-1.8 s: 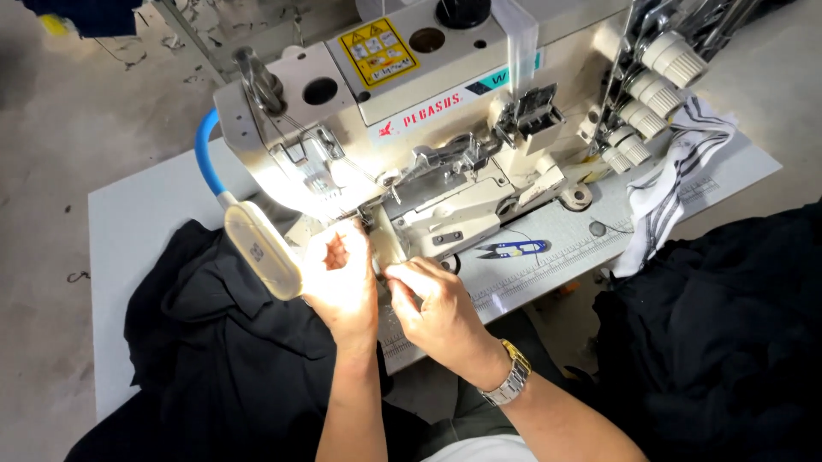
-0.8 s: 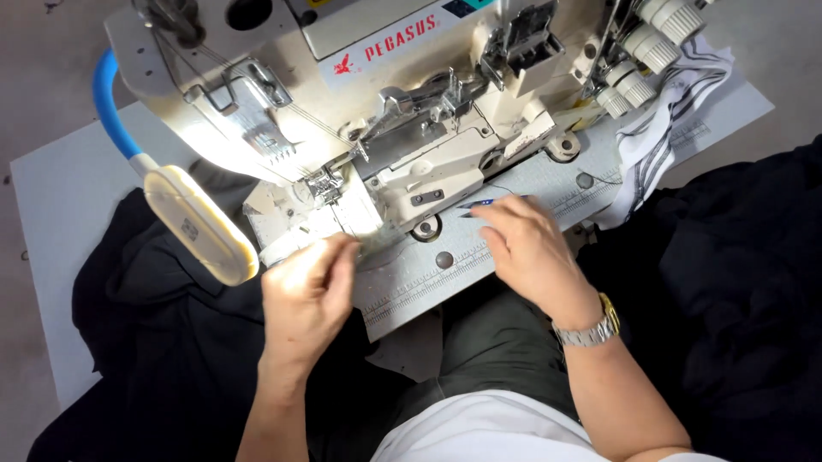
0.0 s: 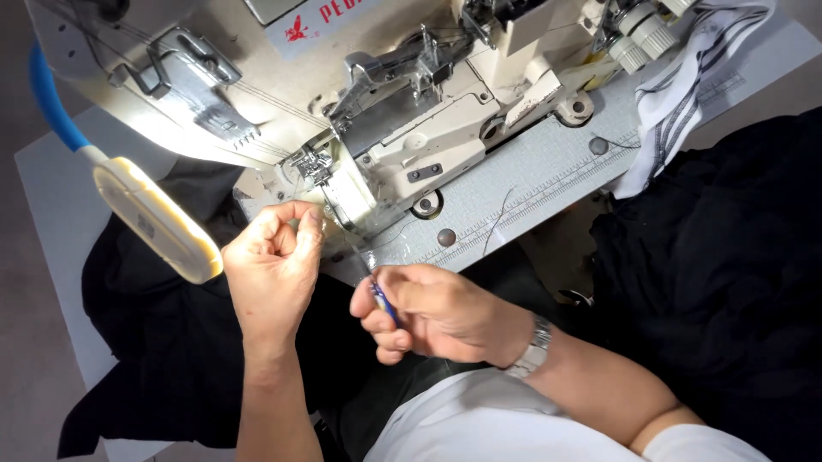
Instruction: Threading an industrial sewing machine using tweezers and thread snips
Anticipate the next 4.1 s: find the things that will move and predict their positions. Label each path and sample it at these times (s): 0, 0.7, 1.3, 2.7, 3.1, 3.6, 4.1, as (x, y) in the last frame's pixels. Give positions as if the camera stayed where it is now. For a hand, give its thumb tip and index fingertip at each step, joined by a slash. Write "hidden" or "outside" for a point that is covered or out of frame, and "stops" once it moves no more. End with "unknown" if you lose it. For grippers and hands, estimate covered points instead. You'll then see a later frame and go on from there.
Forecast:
blue thread snips: (383, 298) (351, 236) (329, 240) (496, 196) stops
metal tweezers: hidden hidden hidden hidden (798, 2) (571, 240) (354, 309)
black sewing thread: (324, 205) (316, 211) (316, 214) hidden (301, 252) (315, 253) (324, 227)
left hand: (315, 213)/(316, 207) (304, 215)/(300, 209) (303, 210)/(302, 205) (274, 248)/(281, 282) (261, 257)/(257, 265) (252, 249)/(251, 263) (289, 222)/(290, 232)
right hand: (384, 274)/(366, 301) (347, 197)/(342, 249) (333, 245)/(337, 267) (655, 33)/(659, 8) outside (660, 166)/(659, 161) (340, 321)/(370, 247)

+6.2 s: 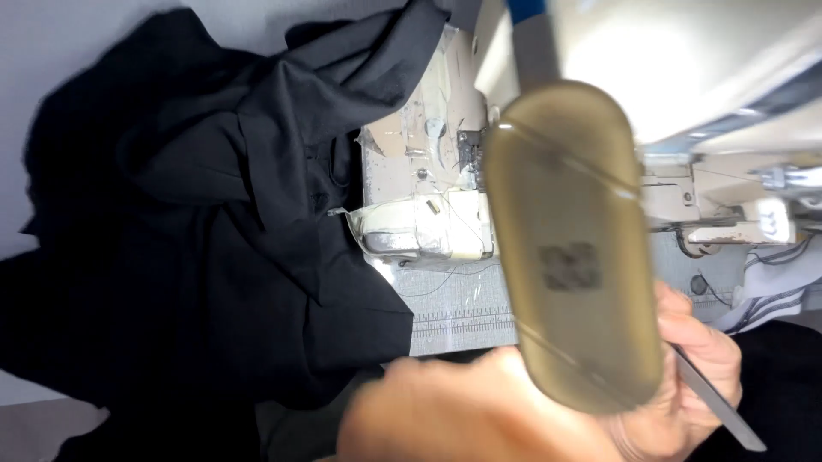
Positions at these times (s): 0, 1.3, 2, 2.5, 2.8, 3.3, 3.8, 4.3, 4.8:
metal tweezers: (700, 385) (609, 427) (599, 429) (593, 402) (603, 366) (624, 278) (607, 240) stops
black sewing thread: hidden (534, 253) (520, 251) (560, 286) (536, 265) (562, 220) (529, 192) stops
left hand: (450, 357)/(624, 295) (473, 250)/(480, 212) (458, 243)/(456, 201) (431, 267)/(420, 221) (374, 252)/(344, 226) (509, 192)/(473, 142) (479, 182)/(486, 176) (485, 179)/(490, 184) (477, 176)/(480, 159)
right hand: (649, 372)/(655, 362) (534, 339)/(563, 345) (521, 343)/(556, 347) (527, 331)/(549, 326) (553, 316)/(571, 311) (585, 248)/(593, 231) (563, 218)/(572, 204) stops

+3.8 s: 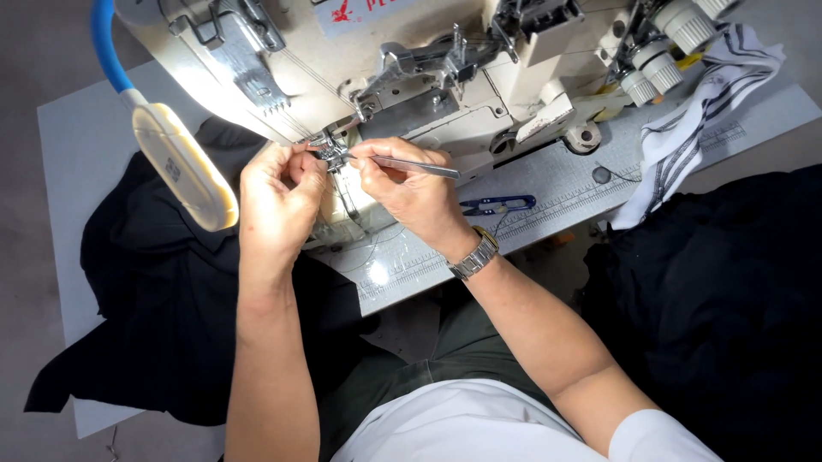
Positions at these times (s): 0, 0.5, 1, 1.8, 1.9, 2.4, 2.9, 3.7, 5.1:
left hand: (321, 164)/(320, 158) (320, 160)/(323, 162) (317, 161)/(311, 149) (313, 162)/(307, 148) (313, 162)/(308, 148) (316, 165)/(309, 149) (316, 164)/(309, 147) (288, 153)/(283, 155) (318, 173)/(310, 186)

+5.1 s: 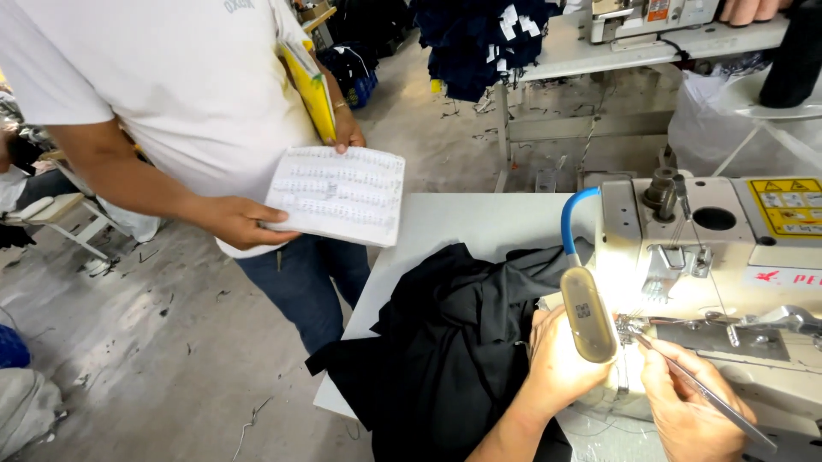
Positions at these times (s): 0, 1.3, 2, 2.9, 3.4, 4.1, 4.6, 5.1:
metal tweezers: (704, 389) (707, 392) (708, 394) (733, 412) (741, 418) (731, 415) (729, 413) (724, 409)
left hand: (615, 338)/(600, 343) (627, 359)/(599, 348) (625, 358)/(599, 346) (605, 342)/(607, 329) (605, 345)/(611, 328) (608, 345)/(602, 346) (614, 354)/(600, 348) (621, 354)/(602, 346)
right hand: (655, 349)/(658, 343) (659, 356)/(662, 345) (658, 356)/(661, 345) (663, 358)/(686, 356) (675, 365)/(692, 371) (668, 365)/(685, 358) (660, 362)/(675, 357) (665, 359)/(667, 353)

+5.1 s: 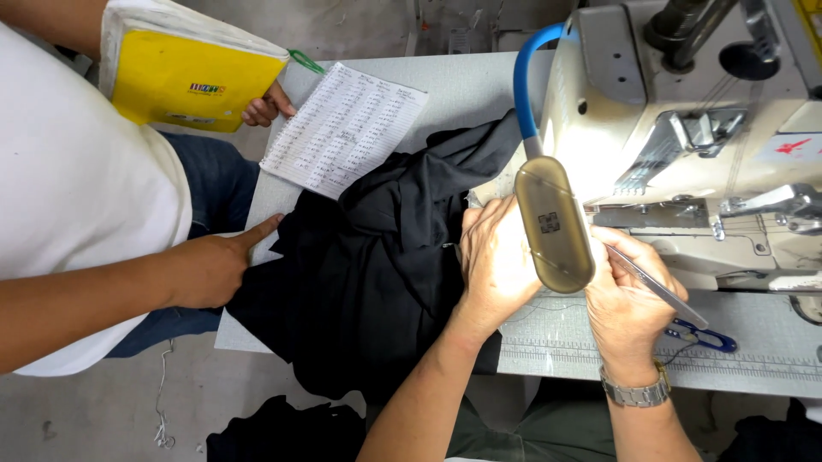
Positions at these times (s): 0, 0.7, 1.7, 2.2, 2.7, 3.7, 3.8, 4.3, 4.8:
metal tweezers: (649, 280) (636, 271) (634, 263) (621, 261) (624, 262) (621, 254) stops
left hand: (553, 238)/(533, 232) (551, 240)/(535, 235) (529, 217)/(539, 203) unknown
right hand: (595, 236)/(597, 230) (583, 237)/(593, 227) (602, 237)/(606, 227) (597, 237)/(596, 224) (615, 237)/(600, 239) (579, 234)/(567, 225) (579, 234)/(573, 220) (577, 236)/(578, 211) (577, 229)/(573, 214)

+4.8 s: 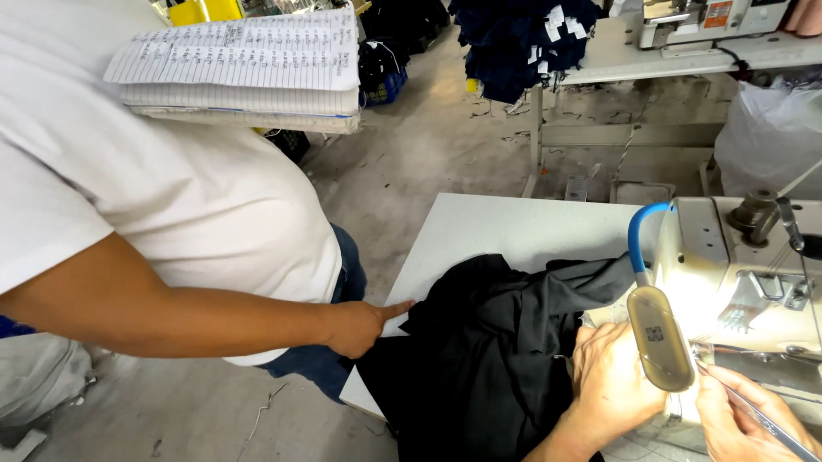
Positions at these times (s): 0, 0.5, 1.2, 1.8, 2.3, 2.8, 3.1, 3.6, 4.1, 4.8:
metal tweezers: (758, 416) (769, 423) (770, 426) (769, 426) (787, 435) (768, 434) (785, 455) (785, 452) (767, 434) (781, 444)
left hand: (684, 371)/(647, 356) (676, 367)/(647, 360) (660, 368)/(645, 361) (681, 370)/(647, 363) (666, 358)/(658, 365) unknown
right hand: (701, 381)/(698, 367) (713, 377)/(706, 367) (713, 378)/(710, 369) (706, 372)/(714, 371) (739, 391)/(746, 383) (732, 394)/(735, 387) (717, 395)/(717, 384) (722, 392)/(724, 385) (721, 396)/(709, 379) (722, 390)/(729, 385)

